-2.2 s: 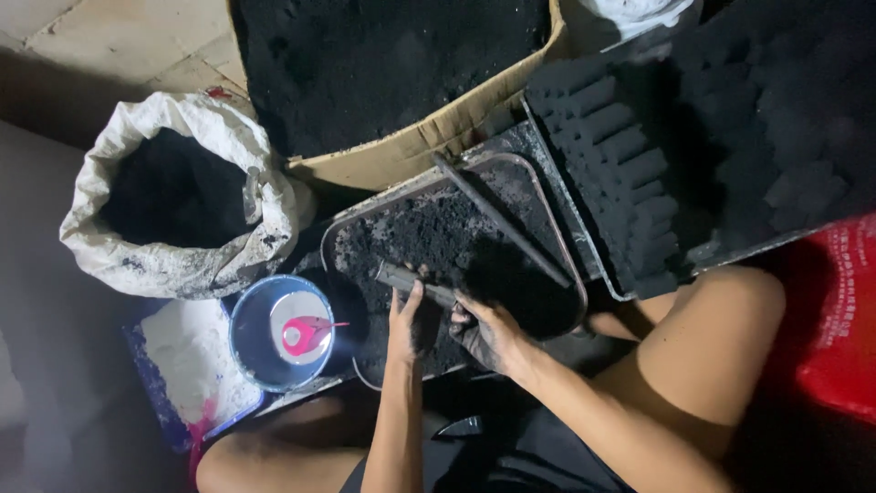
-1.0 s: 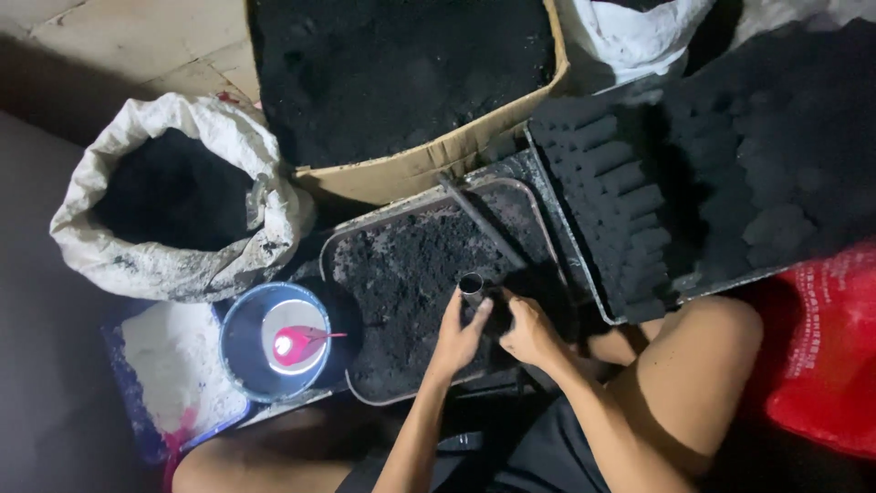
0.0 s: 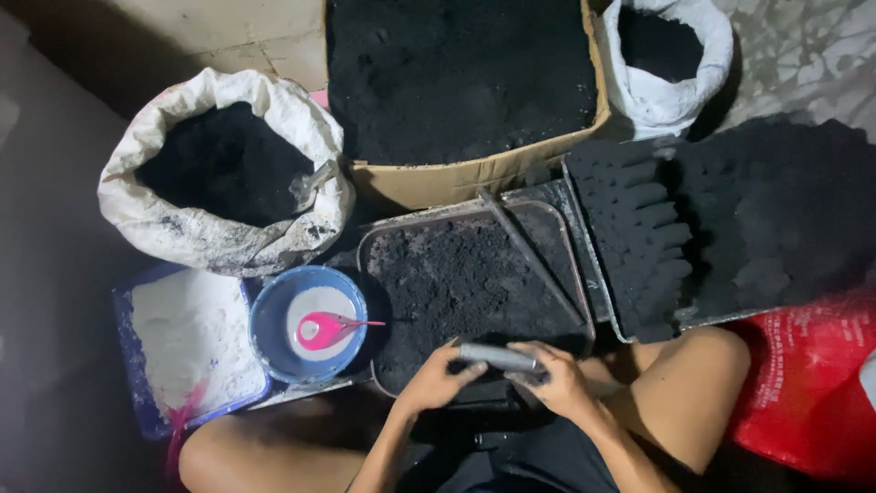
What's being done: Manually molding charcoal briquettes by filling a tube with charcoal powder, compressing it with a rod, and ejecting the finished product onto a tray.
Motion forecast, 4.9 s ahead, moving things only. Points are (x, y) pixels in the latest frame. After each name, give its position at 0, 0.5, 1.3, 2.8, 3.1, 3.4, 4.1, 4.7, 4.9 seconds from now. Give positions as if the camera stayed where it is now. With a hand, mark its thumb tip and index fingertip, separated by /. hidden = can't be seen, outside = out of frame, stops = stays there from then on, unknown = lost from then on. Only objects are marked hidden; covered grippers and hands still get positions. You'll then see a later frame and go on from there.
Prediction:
metal mold tube: (497, 357) (541, 303) (502, 354) (494, 358) (499, 361) (520, 336) (567, 316) (597, 330) (599, 332)
left hand: (483, 366)/(489, 357) (468, 347)/(465, 338) (489, 368)/(500, 363) (472, 366)/(480, 356) (471, 371)/(465, 356) (465, 344)/(462, 355) (524, 320)/(533, 286) (530, 321)/(535, 304) (505, 319)/(511, 300)
right hand: (512, 372)/(512, 343) (523, 307)/(536, 291) (518, 361)/(519, 340) (518, 374)/(498, 368) (527, 361)/(543, 351) (532, 347)/(556, 332) (541, 309)/(562, 294) (572, 322)/(590, 313) (575, 322)/(594, 311)

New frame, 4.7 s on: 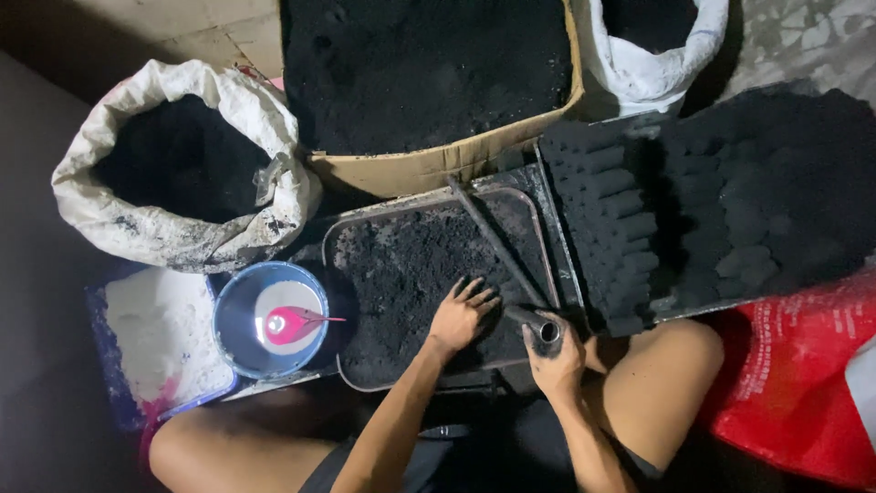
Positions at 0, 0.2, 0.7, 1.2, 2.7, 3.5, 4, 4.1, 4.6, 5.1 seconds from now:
metal mold tube: (546, 334) (547, 337) (511, 301) (487, 287) stops
crumbly damp charcoal mixture: (422, 288) (418, 285) (415, 285) (418, 286) (414, 301) (387, 286) (387, 291) stops
left hand: (492, 320)/(498, 302) (467, 319)/(473, 299) (435, 326)/(395, 280) (426, 314)/(395, 278) (407, 329)/(368, 296) (380, 315)/(355, 289) stops
right hand: (522, 326)/(541, 317) (524, 326)/(544, 315) (495, 309)/(517, 296) (471, 297)/(482, 276) (463, 316)/(481, 309) (403, 254)/(405, 237) (400, 307)/(413, 268) (400, 308)/(422, 268) (394, 296)/(407, 255) (408, 355)/(419, 293)

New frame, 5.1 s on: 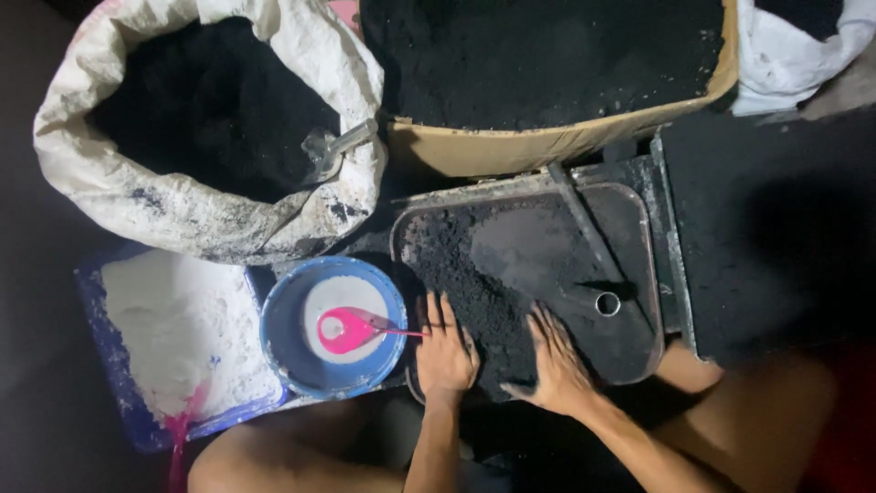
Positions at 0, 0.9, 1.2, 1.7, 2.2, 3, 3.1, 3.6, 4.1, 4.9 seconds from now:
crumbly damp charcoal mixture: (482, 312) (486, 317) (491, 318) (483, 324) (481, 328) (472, 305) (471, 306) (457, 300) (457, 318) (470, 311)
left hand: (466, 336)/(444, 293) (490, 344)/(446, 299) (503, 410)/(456, 320) (504, 390)/(459, 321) (498, 392)/(457, 325) (471, 347)/(447, 305) (471, 344)/(446, 305) (468, 347)/(447, 306) (470, 349)/(448, 309) (482, 363)/(449, 318)
right hand: (501, 382)/(524, 313) (540, 400)/(542, 317) (542, 387)/(543, 319) (516, 353)/(516, 315) (506, 396)/(519, 316) (502, 335)/(499, 296) (502, 334)/(500, 295) (477, 281)/(463, 248) (457, 319)/(445, 290) (486, 345)/(500, 297)

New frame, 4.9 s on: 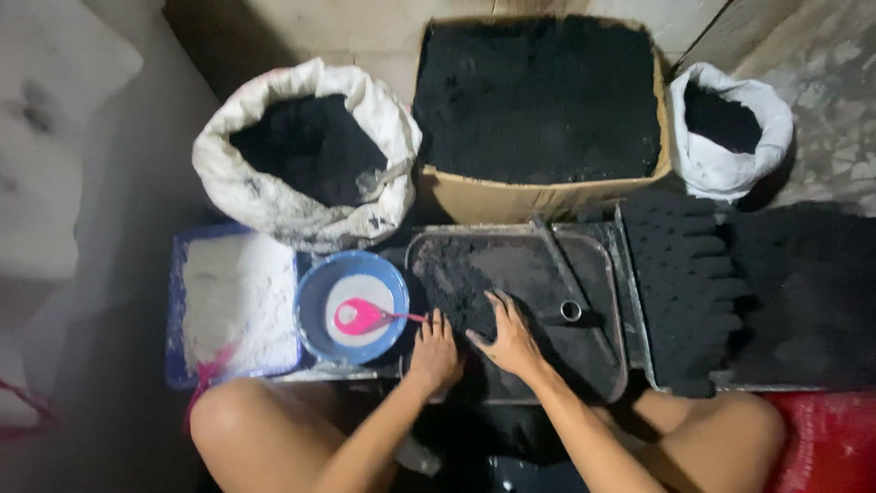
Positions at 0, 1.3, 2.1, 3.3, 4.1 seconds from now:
left hand: (468, 364)/(445, 324) (413, 266)/(408, 277) (416, 262)/(418, 261) (420, 269)/(425, 260) (421, 269)/(425, 264)
right hand: (472, 335)/(486, 296) (482, 328)/(477, 299) (490, 299)/(501, 277) (471, 303)/(476, 275) (476, 361)/(492, 296)

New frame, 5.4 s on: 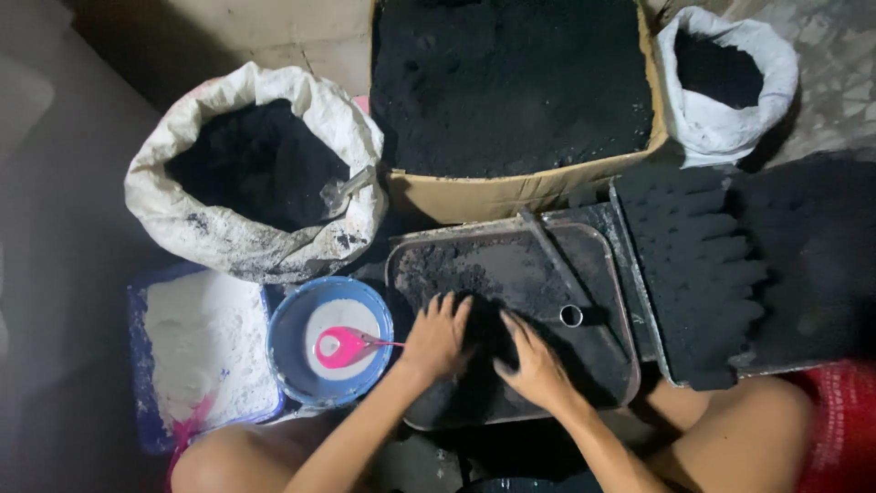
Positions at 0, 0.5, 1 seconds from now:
left hand: (470, 353)/(467, 297) (478, 323)/(478, 294) (470, 348)/(468, 332)
right hand: (496, 362)/(502, 312) (507, 380)/(512, 341) (553, 359)/(570, 351)

